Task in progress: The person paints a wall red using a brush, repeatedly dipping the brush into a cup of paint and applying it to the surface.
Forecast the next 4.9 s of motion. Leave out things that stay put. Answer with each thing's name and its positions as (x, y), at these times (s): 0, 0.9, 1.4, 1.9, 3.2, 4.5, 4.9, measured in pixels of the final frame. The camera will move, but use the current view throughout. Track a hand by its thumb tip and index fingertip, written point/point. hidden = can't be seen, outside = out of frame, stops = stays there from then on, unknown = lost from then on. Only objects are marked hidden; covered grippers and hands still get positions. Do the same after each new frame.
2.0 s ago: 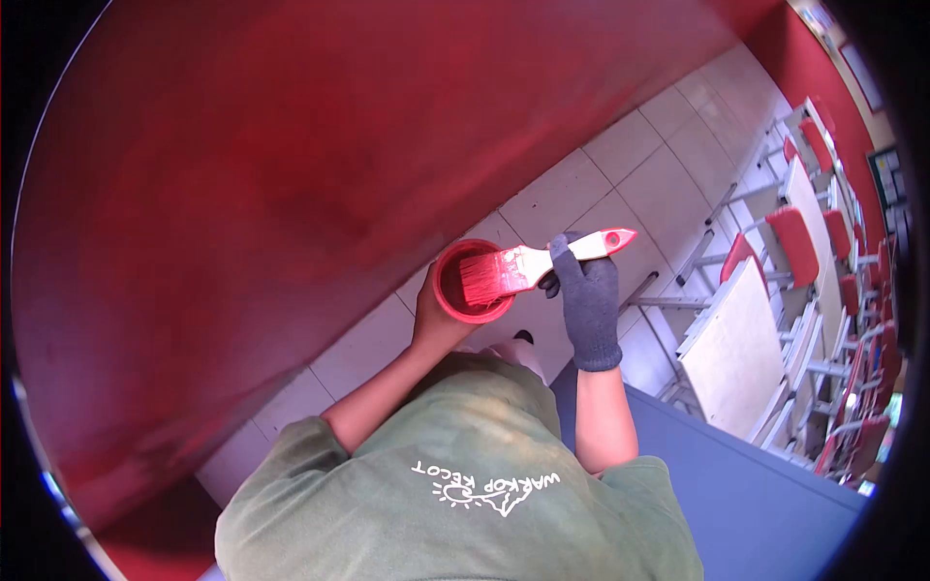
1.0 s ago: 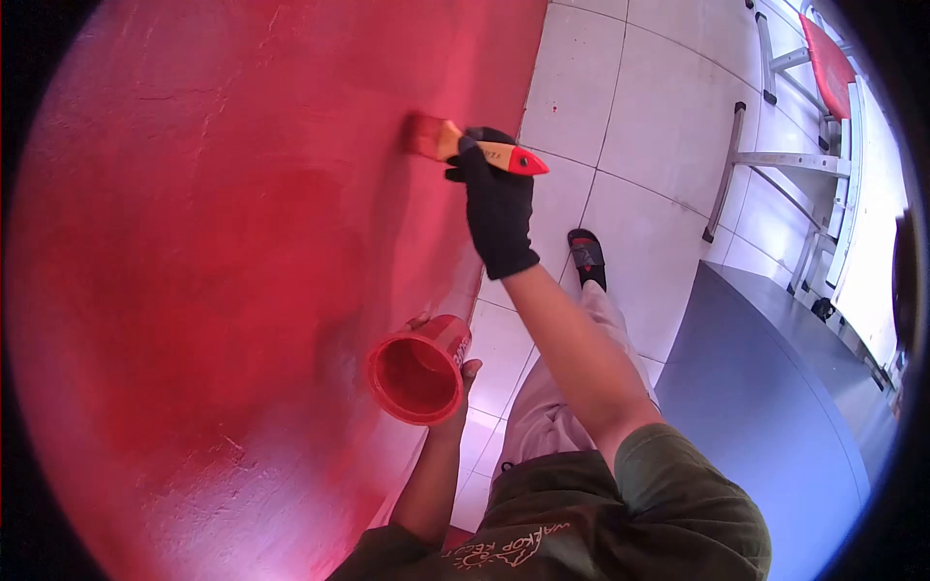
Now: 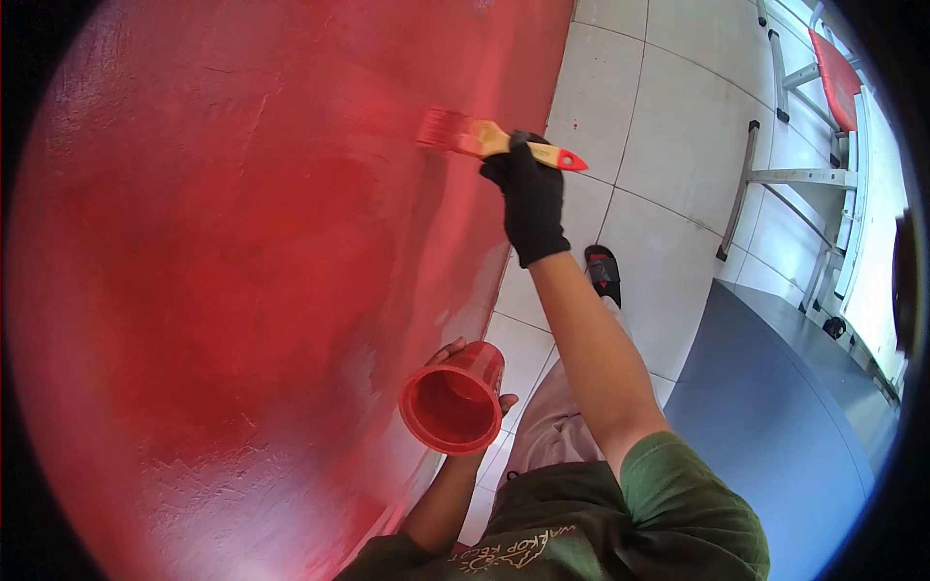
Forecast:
paintbrush with wooden handle: (500, 142) (502, 137) (475, 118) (505, 151) (454, 164) (530, 154) (535, 127)
red plastic paint cup: (453, 402) (460, 407) (458, 416) (463, 427) (476, 435) (487, 427) (483, 424)
left hand: (526, 400)/(448, 349) (532, 405)/(455, 355) (530, 413)/(455, 363) (535, 424)/(457, 374) (542, 434)/(470, 386) (556, 425)/(481, 375) (555, 423)/(476, 369)
right hand: (520, 136)/(510, 135) (510, 134)/(506, 125) (466, 115)/(469, 103) (526, 150)/(517, 144) (438, 163)/(442, 146) (534, 150)/(530, 148) (535, 121)/(533, 116)

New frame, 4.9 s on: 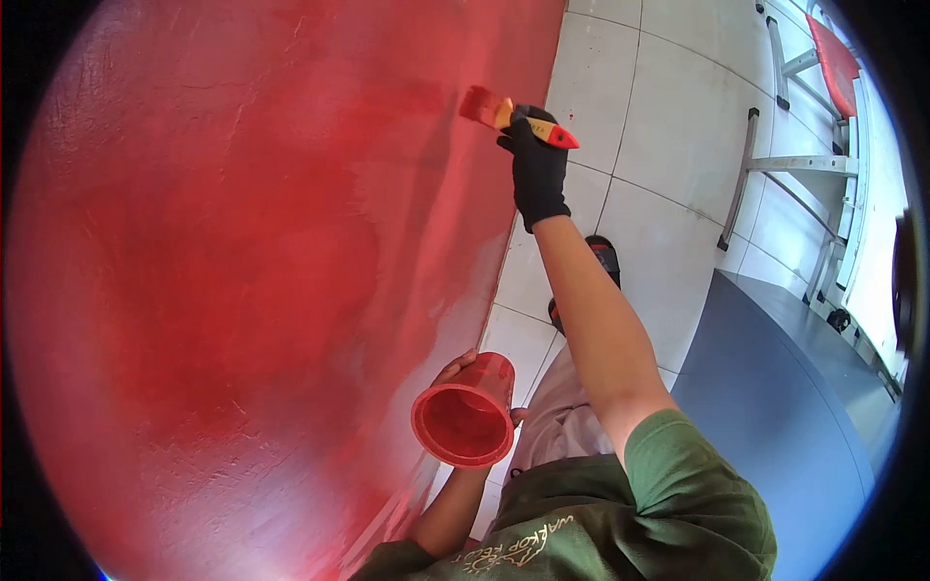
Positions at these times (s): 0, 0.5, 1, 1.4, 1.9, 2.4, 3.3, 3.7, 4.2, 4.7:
paintbrush with wooden handle: (516, 119) (512, 118) (357, 68) (506, 155) (351, 133) (479, 165) (409, 172) (479, 173) (552, 277) (475, 415)
red plastic paint cup: (465, 415) (460, 422) (460, 435) (457, 442) (457, 449) (460, 454) (456, 451) (450, 440) (480, 383) (497, 370)
left hand: (538, 415)/(459, 361) (532, 419)/(453, 373) (529, 434)/(452, 387) (522, 441)/(448, 393) (524, 445)/(449, 401) (526, 447)/(454, 410) (522, 448)/(451, 407) (514, 434)/(445, 397) (518, 397)/(468, 351) (524, 391)/(465, 340)
right hand: (515, 112)/(514, 108) (507, 111)/(509, 108) (358, 64)/(353, 52) (508, 148)/(507, 145) (359, 131)/(356, 102) (473, 161)/(476, 154) (391, 174)/(397, 149) (497, 174)/(488, 165) (575, 277)/(579, 252) (475, 415)/(463, 409)

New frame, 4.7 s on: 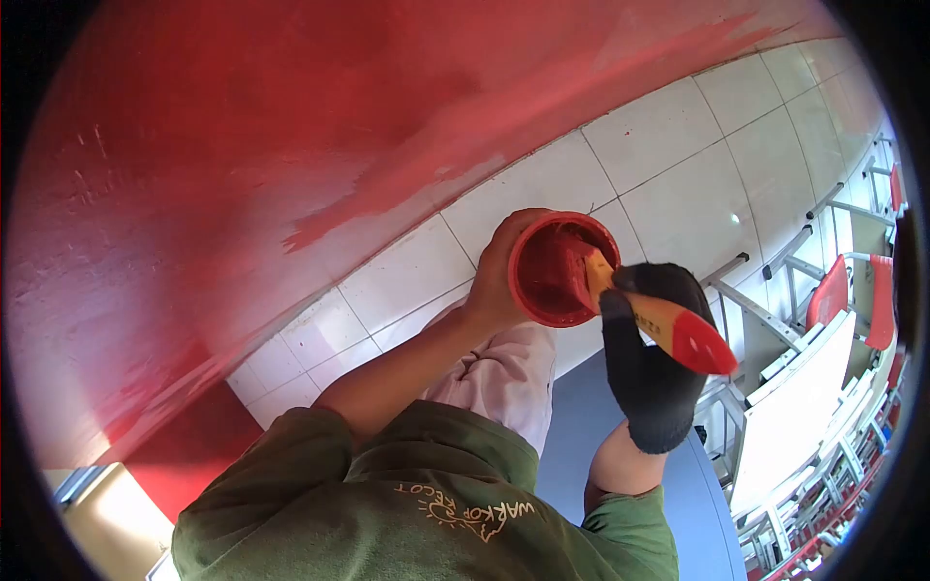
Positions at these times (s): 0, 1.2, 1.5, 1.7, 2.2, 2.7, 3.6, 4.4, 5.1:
paintbrush with wooden handle: (628, 296) (646, 272) (645, 269) (638, 259) (626, 169) (626, 146) (702, 90) (677, 48) (800, 63)
red plastic paint cup: (562, 269) (569, 263) (558, 255) (539, 245) (467, 225) (463, 248) (458, 255) (457, 261) (449, 262)
left hand: (573, 306)/(550, 219) (581, 298)/(555, 215) (574, 295)/(545, 214) (569, 296)/(544, 211) (520, 268)/(500, 208) (514, 277)/(491, 221) (509, 282)/(494, 230) (512, 286)/(486, 227) (502, 292)/(471, 231)
right hand: (614, 297)/(625, 282) (662, 267)/(669, 256) (683, 257)/(672, 250) (676, 248)/(658, 244) (644, 177)/(633, 165) (636, 145)/(630, 140) (713, 84)/(699, 70) (709, 83)/(683, 55) (817, 86)/(802, 62)

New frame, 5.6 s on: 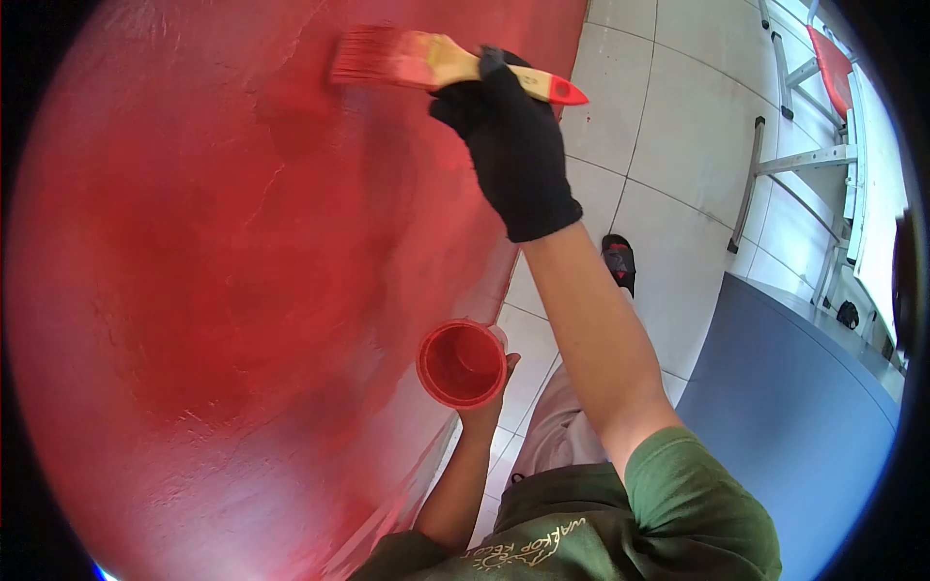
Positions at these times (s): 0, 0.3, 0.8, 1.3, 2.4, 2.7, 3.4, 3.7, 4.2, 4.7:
paintbrush with wooden handle: (458, 68) (501, 142) (514, 146) (493, 131) (493, 167) (436, 110) (494, 178) (512, 179) (513, 174) (491, 178)
red plastic paint cup: (462, 363) (458, 362) (458, 361) (456, 367) (454, 373) (456, 373) (460, 372) (459, 374) (455, 380) (447, 381)
right hand: (506, 68)/(482, 63) (522, 141)/(510, 137) (524, 148)/(521, 141) (493, 125)/(491, 117) (487, 161)/(488, 152) (468, 97)/(452, 84) (506, 182)/(502, 171) (509, 180)/(509, 172) (508, 173)/(509, 168) (483, 178)/(485, 165)

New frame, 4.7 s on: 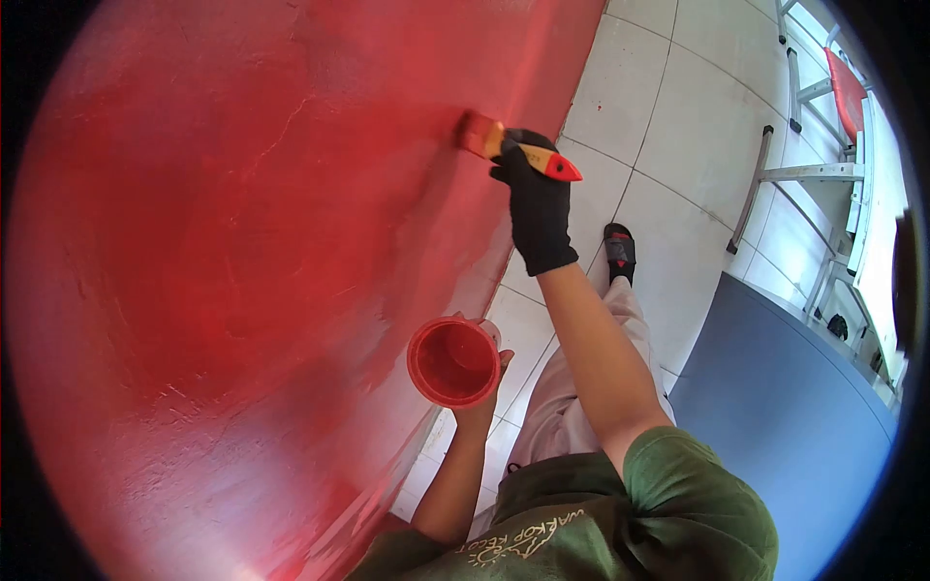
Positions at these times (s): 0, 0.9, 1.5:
paintbrush with wooden handle: (517, 148) (502, 166) (522, 169)
right hand: (509, 146)/(510, 135) (497, 166)/(497, 154) (519, 169)/(519, 162)

